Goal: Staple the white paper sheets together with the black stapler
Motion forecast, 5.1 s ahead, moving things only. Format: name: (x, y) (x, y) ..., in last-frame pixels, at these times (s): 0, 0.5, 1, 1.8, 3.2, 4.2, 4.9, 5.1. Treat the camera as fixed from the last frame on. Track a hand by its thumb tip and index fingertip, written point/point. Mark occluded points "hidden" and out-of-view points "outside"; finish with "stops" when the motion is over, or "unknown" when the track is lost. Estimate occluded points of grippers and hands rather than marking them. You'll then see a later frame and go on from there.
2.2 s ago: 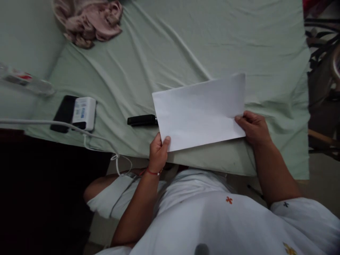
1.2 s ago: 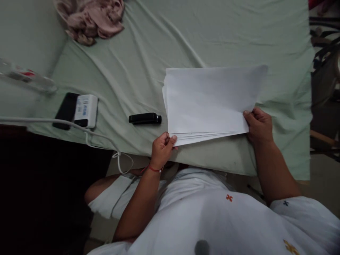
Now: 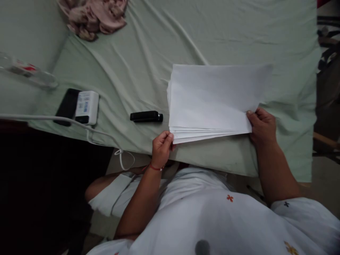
stack of white paper sheets: (215, 101) (214, 103) (214, 104) (214, 106) (219, 131) (217, 118) (220, 108) (215, 106)
left hand: (173, 133)/(172, 142) (172, 132)/(171, 140) (170, 131)/(170, 140) (162, 122)/(172, 130) (181, 133)/(178, 125) (186, 127)/(183, 123) (194, 132)/(187, 130) (191, 132)/(185, 130)

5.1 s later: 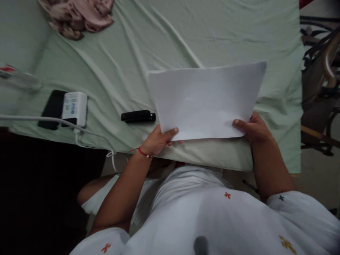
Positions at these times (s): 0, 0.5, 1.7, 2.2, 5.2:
stack of white paper sheets: (206, 103) (202, 102) (194, 95) (192, 92) (209, 79)
left hand: (184, 130)/(178, 128) (182, 131)/(177, 131) (132, 126)/(135, 124) (142, 118)/(146, 109) unknown
right hand: (231, 122)/(232, 117) (227, 124)/(235, 127) (214, 112)/(223, 115) (213, 112)/(218, 115) (218, 108)/(226, 115)

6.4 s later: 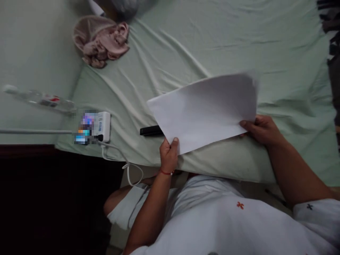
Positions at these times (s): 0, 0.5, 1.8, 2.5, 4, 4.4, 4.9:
stack of white paper sheets: (209, 113) (215, 115) (221, 104) (223, 102) (221, 114) stops
left hand: (177, 137)/(178, 134) (179, 139)/(176, 138) (180, 138)/(178, 147) (176, 137)/(177, 142) (181, 137)/(180, 139) stops
right hand: (238, 123)/(241, 127) (243, 115)/(244, 111) (252, 106)/(255, 110) (253, 106)/(259, 111) (258, 111)/(258, 112) (259, 111)/(262, 110) (257, 111)/(259, 109)

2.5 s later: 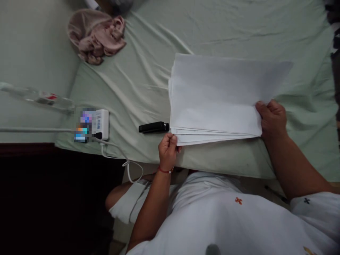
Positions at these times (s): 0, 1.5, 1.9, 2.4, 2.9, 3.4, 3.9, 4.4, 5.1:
stack of white paper sheets: (222, 98) (220, 110) (223, 112) (221, 110) (220, 111) (221, 109) (220, 112) (217, 110) (209, 114)
left hand: (174, 134)/(176, 139) (180, 134)/(178, 137) (179, 134)/(178, 137) (179, 132)/(179, 136) (180, 131)/(179, 139) (180, 130)/(180, 138) (177, 120)/(179, 127) (186, 117)/(182, 117) (187, 134)/(187, 124)
right hand: (253, 102)/(258, 107) (258, 106)/(257, 107) (258, 107)/(261, 105) (256, 107)/(258, 105) (251, 107)/(259, 114) (258, 103)/(262, 111) (256, 106)/(257, 111) (252, 107)/(253, 107) (244, 111)/(247, 98)

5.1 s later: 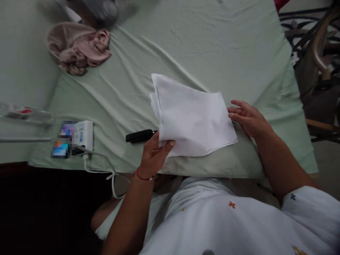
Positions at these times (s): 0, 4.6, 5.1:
stack of white paper sheets: (194, 120) (205, 117) (197, 115)
right hand: (227, 115)/(228, 103) (232, 113)/(237, 105) (224, 114)/(225, 113)

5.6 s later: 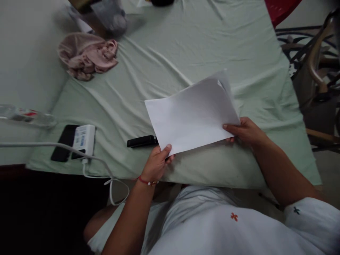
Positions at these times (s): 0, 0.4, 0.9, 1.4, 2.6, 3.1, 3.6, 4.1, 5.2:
stack of white paper sheets: (194, 118) (196, 117) (193, 127) (201, 133) (198, 115) (191, 116) (192, 117) (200, 110) (189, 132)
left hand: (177, 143)/(172, 150) (178, 147)/(174, 148) (179, 150)/(176, 150) (177, 154)/(171, 164) (140, 155)/(142, 151) (147, 146)/(145, 135) (147, 153)/(146, 134) (143, 151)/(144, 134) unknown
right hand: (220, 127)/(226, 133) (226, 125)/(228, 130) (225, 129)/(228, 134) (226, 143)/(228, 144) (215, 128)/(225, 131) (208, 129)/(217, 132) (208, 129)/(217, 132) (220, 121)/(227, 127) (219, 125)/(220, 124)

